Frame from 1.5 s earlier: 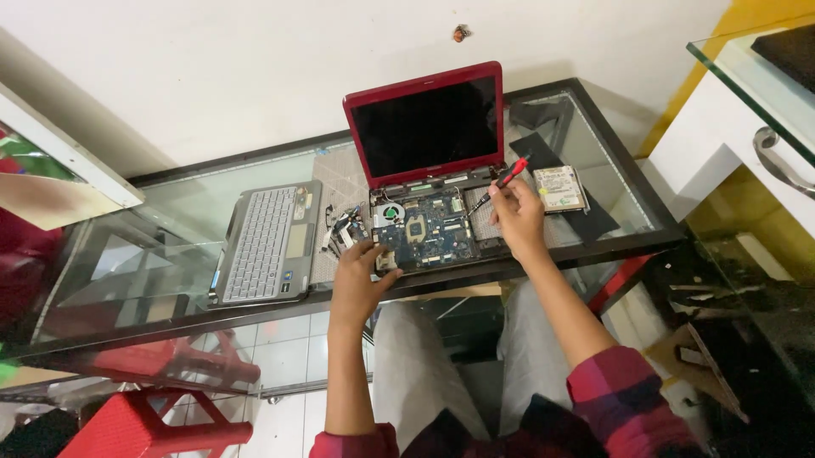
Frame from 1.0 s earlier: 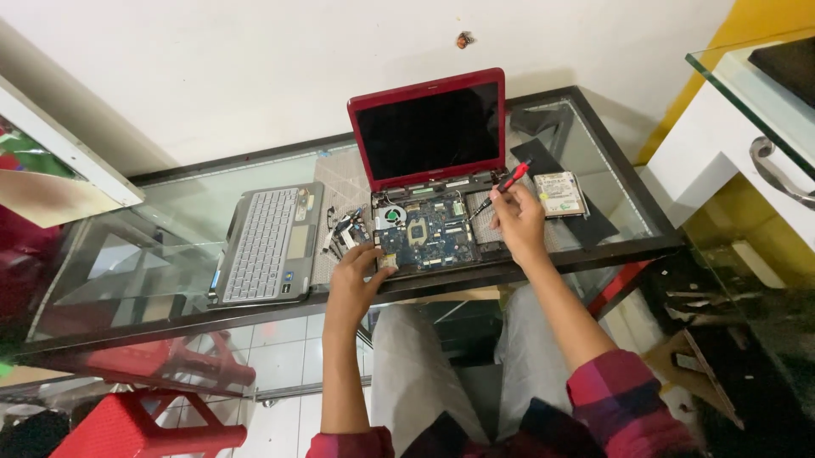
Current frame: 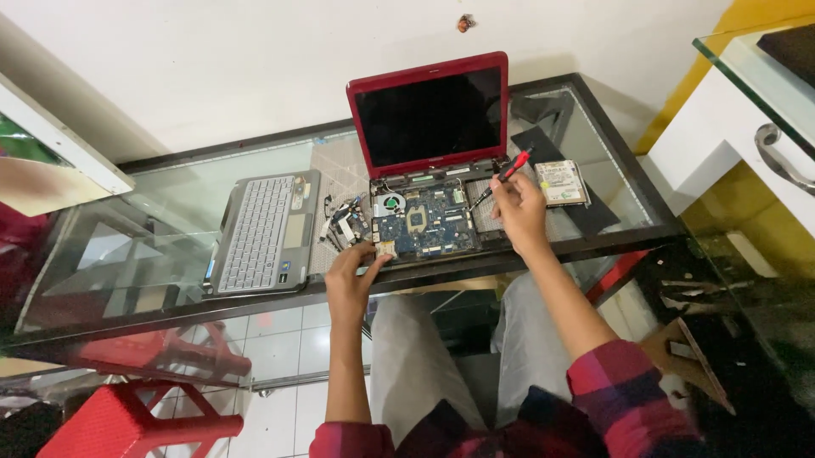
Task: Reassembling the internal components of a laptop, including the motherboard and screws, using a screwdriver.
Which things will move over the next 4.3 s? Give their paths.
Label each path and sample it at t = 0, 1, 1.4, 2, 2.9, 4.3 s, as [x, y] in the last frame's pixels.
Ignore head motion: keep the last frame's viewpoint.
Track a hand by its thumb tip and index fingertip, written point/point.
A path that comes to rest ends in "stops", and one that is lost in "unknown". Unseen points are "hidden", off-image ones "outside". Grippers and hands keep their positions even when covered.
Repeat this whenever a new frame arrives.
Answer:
left hand: [392, 258]/[376, 250] [372, 251]/[375, 246] [360, 251]/[361, 241] [366, 246]/[344, 239] [361, 252]/[347, 240] [409, 217]/[408, 200]

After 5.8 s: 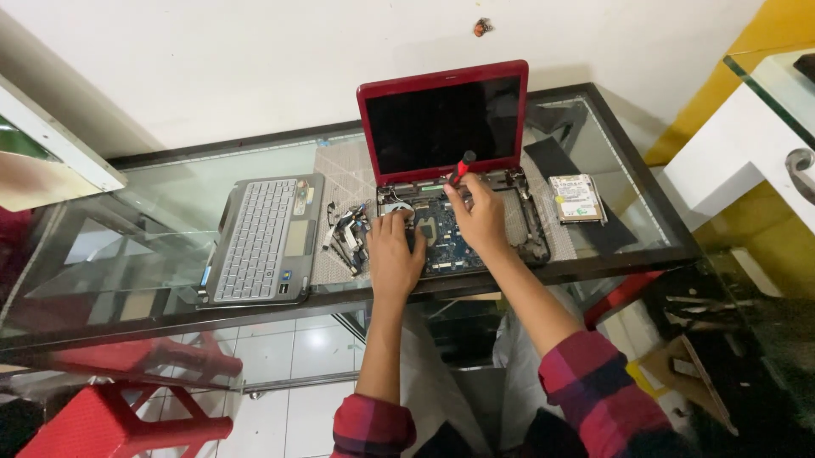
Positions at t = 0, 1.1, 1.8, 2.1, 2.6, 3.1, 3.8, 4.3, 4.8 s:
red and black screwdriver: [457, 178] [436, 167] [438, 164] [438, 161] [444, 158] [442, 158] [479, 143] [465, 150] [461, 152]
left hand: [416, 232]/[412, 216] [440, 194]/[441, 177] [439, 192]/[436, 177] [440, 189]/[439, 178] [440, 193]/[441, 185] [425, 192]/[433, 177] [429, 195]/[436, 201] stops
right hand: [446, 188]/[450, 181] [430, 180]/[430, 167] [430, 179]/[438, 168] [436, 170]/[437, 157] [437, 171]/[443, 163] [439, 173]/[442, 164] [467, 149]/[470, 153] [457, 161]/[459, 159] [454, 164]/[454, 157]

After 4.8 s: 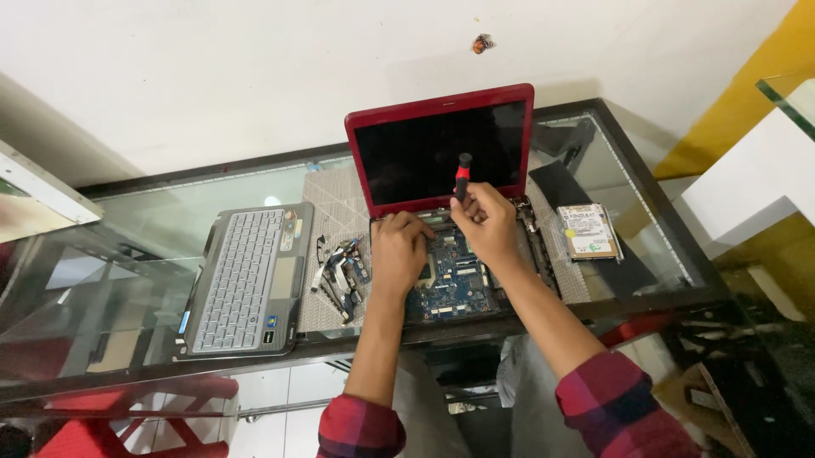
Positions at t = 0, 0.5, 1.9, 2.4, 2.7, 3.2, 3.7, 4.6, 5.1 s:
red and black screwdriver: [461, 187] [455, 190] [450, 199] [459, 197] [447, 200] [457, 206] [453, 200] [448, 195] [448, 189]
left hand: [420, 233]/[430, 241] [417, 232]/[427, 241] [446, 240]/[445, 223] [443, 245]/[450, 224] [442, 244]/[448, 229] [447, 243]/[450, 233] [428, 236]/[447, 224] [450, 234]/[453, 226] [448, 229]/[453, 222]
right hand: [454, 200]/[453, 192] [447, 205]/[453, 198] [444, 212]/[452, 208] [449, 205]/[442, 198] [443, 211]/[452, 209] [436, 214]/[440, 204] [442, 210]/[446, 210] [446, 209]/[447, 187] [443, 206]/[448, 188]

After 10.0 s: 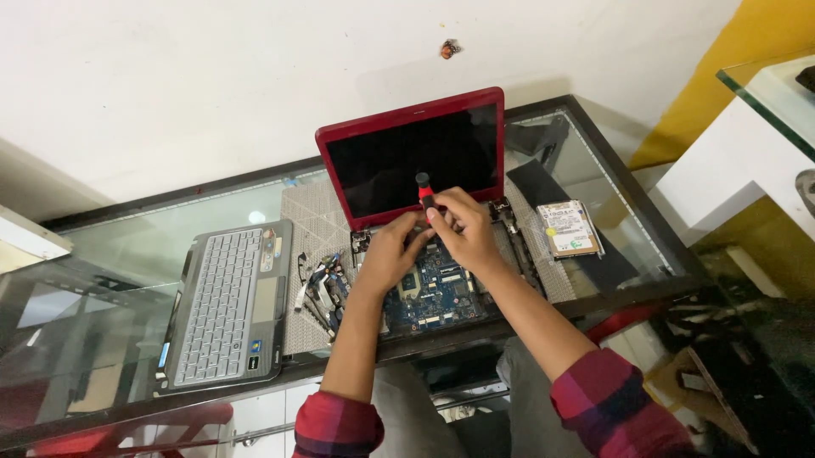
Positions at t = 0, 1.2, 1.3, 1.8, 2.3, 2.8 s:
left hand: [437, 235]/[436, 221] [435, 237]/[434, 227] [438, 237]/[436, 226] [431, 234]/[435, 232] [435, 238]/[433, 229] [437, 242]/[427, 238]

